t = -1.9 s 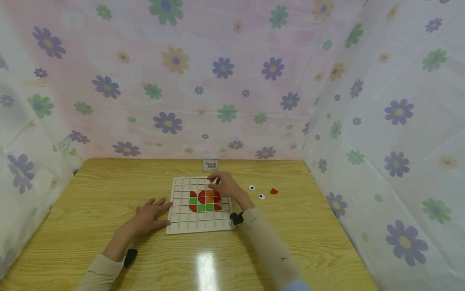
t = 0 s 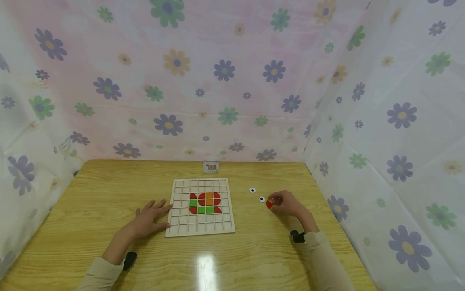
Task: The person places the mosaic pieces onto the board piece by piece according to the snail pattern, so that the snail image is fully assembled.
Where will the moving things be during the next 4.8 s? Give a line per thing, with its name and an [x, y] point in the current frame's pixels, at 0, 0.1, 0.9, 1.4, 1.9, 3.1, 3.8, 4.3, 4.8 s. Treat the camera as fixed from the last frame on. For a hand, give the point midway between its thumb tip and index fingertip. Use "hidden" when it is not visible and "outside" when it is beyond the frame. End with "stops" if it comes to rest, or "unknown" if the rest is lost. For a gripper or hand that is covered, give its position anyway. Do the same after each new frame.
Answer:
red quarter-circle mosaic piece: [270, 205] [269, 206] [266, 209] [260, 209] [233, 209] [203, 196] [195, 192] [188, 193] [187, 196]
right hand: [274, 205] [273, 205] [270, 211] [263, 213] [237, 212] [205, 198] [197, 194] [190, 195] [188, 198]

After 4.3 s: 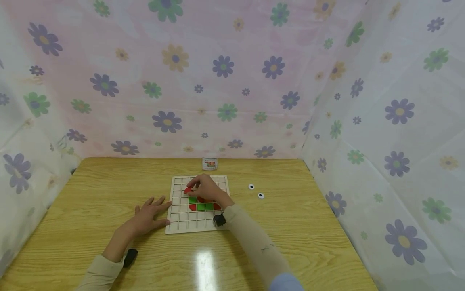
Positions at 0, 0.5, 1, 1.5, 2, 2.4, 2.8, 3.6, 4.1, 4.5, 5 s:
right hand: [189, 192] [187, 195] [187, 195] [187, 195] [187, 195] [188, 193] [208, 183] [258, 199] [268, 196] [266, 198] [263, 198]

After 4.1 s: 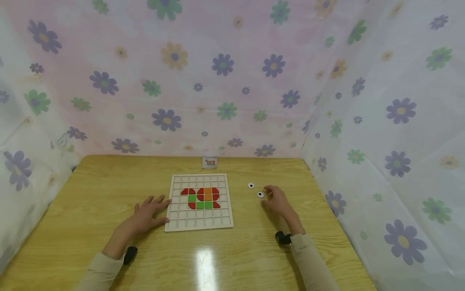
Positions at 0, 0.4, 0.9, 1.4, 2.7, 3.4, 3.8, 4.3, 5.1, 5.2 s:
white round eye piece: [261, 195] [260, 194] [259, 197] [256, 196] [224, 188] [207, 182] [201, 182] [194, 183] stops
right hand: [267, 196] [265, 197] [263, 197] [260, 199] [226, 190] [209, 185] [202, 184] [196, 185] stops

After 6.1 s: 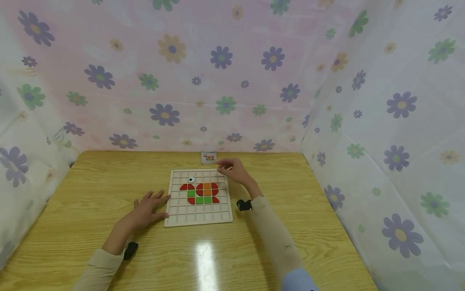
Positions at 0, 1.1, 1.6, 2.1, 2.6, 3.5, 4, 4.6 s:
white round eye piece: hidden [250, 181] [248, 182] [234, 176] [215, 175] [188, 177] [186, 178] [184, 179]
right hand: [221, 168] [256, 183] [252, 184] [237, 179] [218, 178] [190, 180] [187, 180] [186, 181]

